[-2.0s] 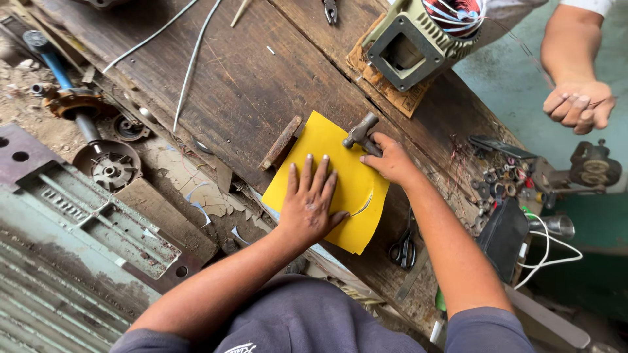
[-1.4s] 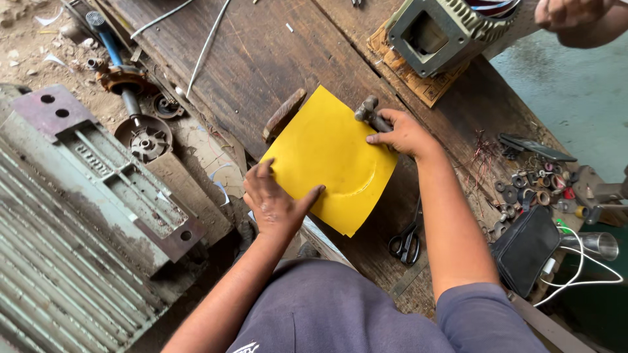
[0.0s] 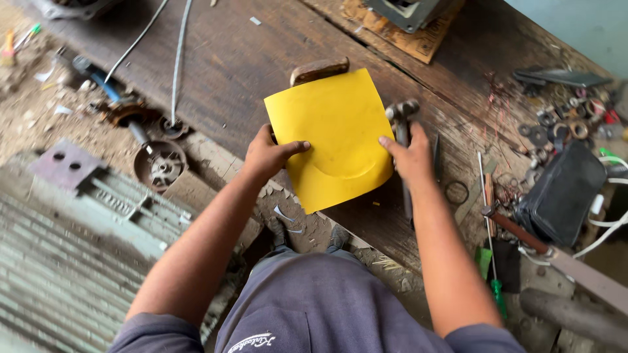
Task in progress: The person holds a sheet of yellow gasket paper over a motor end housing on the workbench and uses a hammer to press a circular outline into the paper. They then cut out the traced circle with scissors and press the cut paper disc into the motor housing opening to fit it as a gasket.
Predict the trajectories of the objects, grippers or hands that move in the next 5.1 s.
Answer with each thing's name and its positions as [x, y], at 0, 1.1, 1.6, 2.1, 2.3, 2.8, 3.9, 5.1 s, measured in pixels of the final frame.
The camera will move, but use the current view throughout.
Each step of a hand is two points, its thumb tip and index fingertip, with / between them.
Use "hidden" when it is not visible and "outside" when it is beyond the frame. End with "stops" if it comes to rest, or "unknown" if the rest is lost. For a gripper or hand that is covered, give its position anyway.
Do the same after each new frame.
yellow gasket paper sheet: [332, 137] [345, 142] [342, 136] [349, 139] [350, 141] [358, 146] [373, 147] [379, 151]
ball-peen hammer: [404, 142] [392, 187] [387, 178] [389, 179] [391, 182] [425, 201] [423, 193] [432, 194]
rusty motor end housing: [320, 71] [389, 86] stops
left hand: [311, 140]/[284, 126] [337, 137]/[326, 126] [371, 147]/[347, 99] [347, 192]/[381, 123] [336, 194]/[386, 128] [347, 202]/[393, 138] [365, 210]/[408, 152] [373, 213]/[416, 157]
right hand: [376, 129]/[392, 114] [375, 170]/[391, 170] [367, 163]/[387, 157] [371, 165]/[389, 156] [373, 171]/[391, 164] [416, 192]/[422, 184] [402, 202]/[408, 187] [417, 201]/[420, 187]

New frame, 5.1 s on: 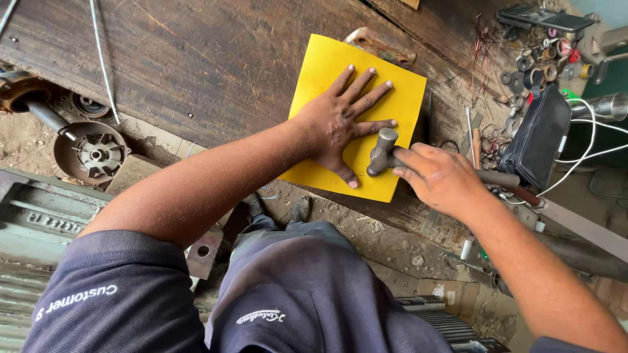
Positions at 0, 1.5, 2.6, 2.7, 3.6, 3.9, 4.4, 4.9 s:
ball-peen hammer: [414, 162] [428, 151] [430, 148] [427, 150] [426, 152] [422, 148] [423, 155] [414, 172]
right hand: [399, 171]/[400, 153] [412, 162]/[409, 144] [410, 162]/[409, 146] [410, 162]/[408, 145] [409, 158]/[405, 138] [403, 160]/[399, 142] [409, 159]/[408, 139] [407, 148]/[417, 143]

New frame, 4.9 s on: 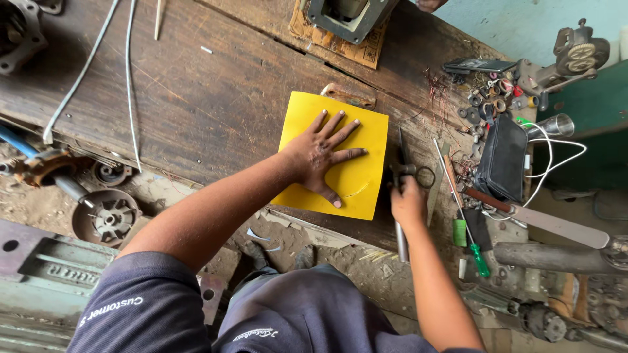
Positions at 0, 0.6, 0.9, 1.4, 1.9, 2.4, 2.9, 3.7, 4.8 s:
yellow gasket paper sheet: [332, 155] [330, 154] [329, 153] [323, 150] [323, 151] [326, 152] [320, 152] [313, 160] [312, 159]
rusty motor end housing: [348, 95] [348, 95] [348, 95] [348, 95] [352, 96] [356, 98] [354, 99] [380, 150] [381, 150]
left hand: [336, 208]/[366, 148] [340, 207]/[355, 136] [325, 174]/[318, 156] [303, 164]/[244, 150] [310, 170]/[293, 173] [319, 170]/[287, 164] [312, 175]/[294, 166] [286, 162]/[283, 150] [307, 218]/[349, 172]
right hand: [388, 178]/[397, 172] [342, 195]/[353, 140] [336, 190]/[345, 146] [350, 151]/[338, 141] [351, 150]/[338, 140] [352, 150]/[340, 140] [352, 153]/[341, 142] [321, 202]/[332, 179] [326, 212]/[334, 190]

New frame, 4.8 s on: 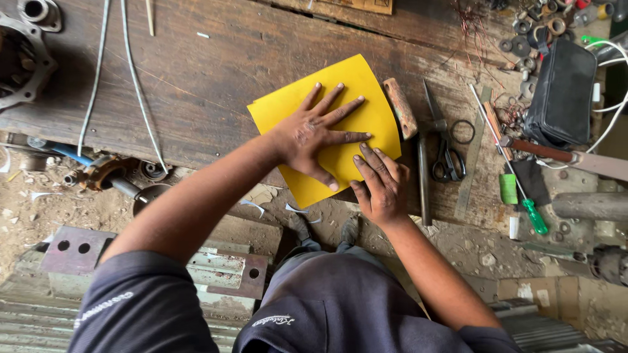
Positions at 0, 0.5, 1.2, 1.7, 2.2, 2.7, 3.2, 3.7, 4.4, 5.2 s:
ball-peen hammer: [423, 159] [423, 159] [475, 180] [398, 161] [390, 167] [385, 167] [393, 165] [399, 161] [391, 165] [388, 161]
right hand: [351, 182]/[357, 157] [383, 166]/[400, 149] [460, 185]/[469, 158] [381, 168]/[399, 162] [375, 175]/[391, 166] [371, 171]/[385, 162] [379, 172]/[391, 160] [387, 167]/[398, 156] [379, 171]/[386, 159] [375, 168]/[383, 155]

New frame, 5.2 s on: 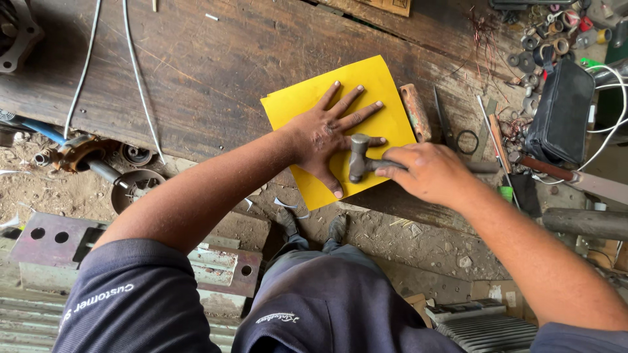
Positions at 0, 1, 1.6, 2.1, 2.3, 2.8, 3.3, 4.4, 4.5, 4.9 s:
ball-peen hammer: [394, 166] [407, 158] [412, 151] [418, 148] [421, 145] [422, 149] [427, 145] [425, 143] [423, 142] [419, 141]
left hand: [334, 201]/[385, 142] [334, 200]/[384, 138] [335, 198]/[380, 139] [336, 199]/[386, 140] [337, 200]/[387, 139] [339, 198]/[385, 140] [339, 198]/[387, 139] [343, 197]/[391, 141] stops
right hand: [381, 171]/[389, 159] [392, 166]/[399, 151] [401, 163]/[405, 146] [409, 160]/[410, 140] [414, 159]/[415, 139] [409, 162]/[413, 145] [416, 158]/[419, 138] [411, 155]/[416, 136] [410, 156]/[413, 138] [408, 158]/[412, 147]

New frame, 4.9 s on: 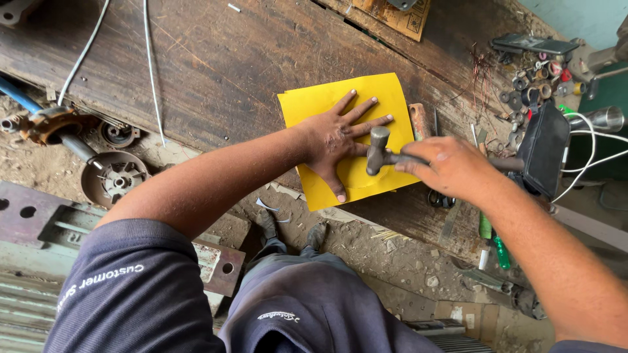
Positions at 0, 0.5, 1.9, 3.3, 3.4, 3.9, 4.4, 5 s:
yellow gasket paper sheet: [349, 139] [351, 140] [351, 140] [343, 137] [343, 137] [333, 132] stops
ball-peen hammer: [414, 159] [410, 164] [417, 159] [400, 174] [396, 176] [383, 167] [391, 144] [404, 123]
left hand: [339, 204]/[388, 152] [339, 205]/[390, 154] [352, 192]/[387, 151] [343, 187]/[379, 137] [341, 186]/[375, 135] [333, 130]/[324, 106] [370, 155]/[341, 101] [375, 160]/[342, 102]
right hand: [402, 173]/[406, 164] [396, 173]/[400, 159] [403, 170]/[408, 155] [389, 172]/[396, 160] [385, 174]/[391, 161] [375, 171]/[377, 153] [382, 147]/[388, 135] [388, 123]/[396, 115]

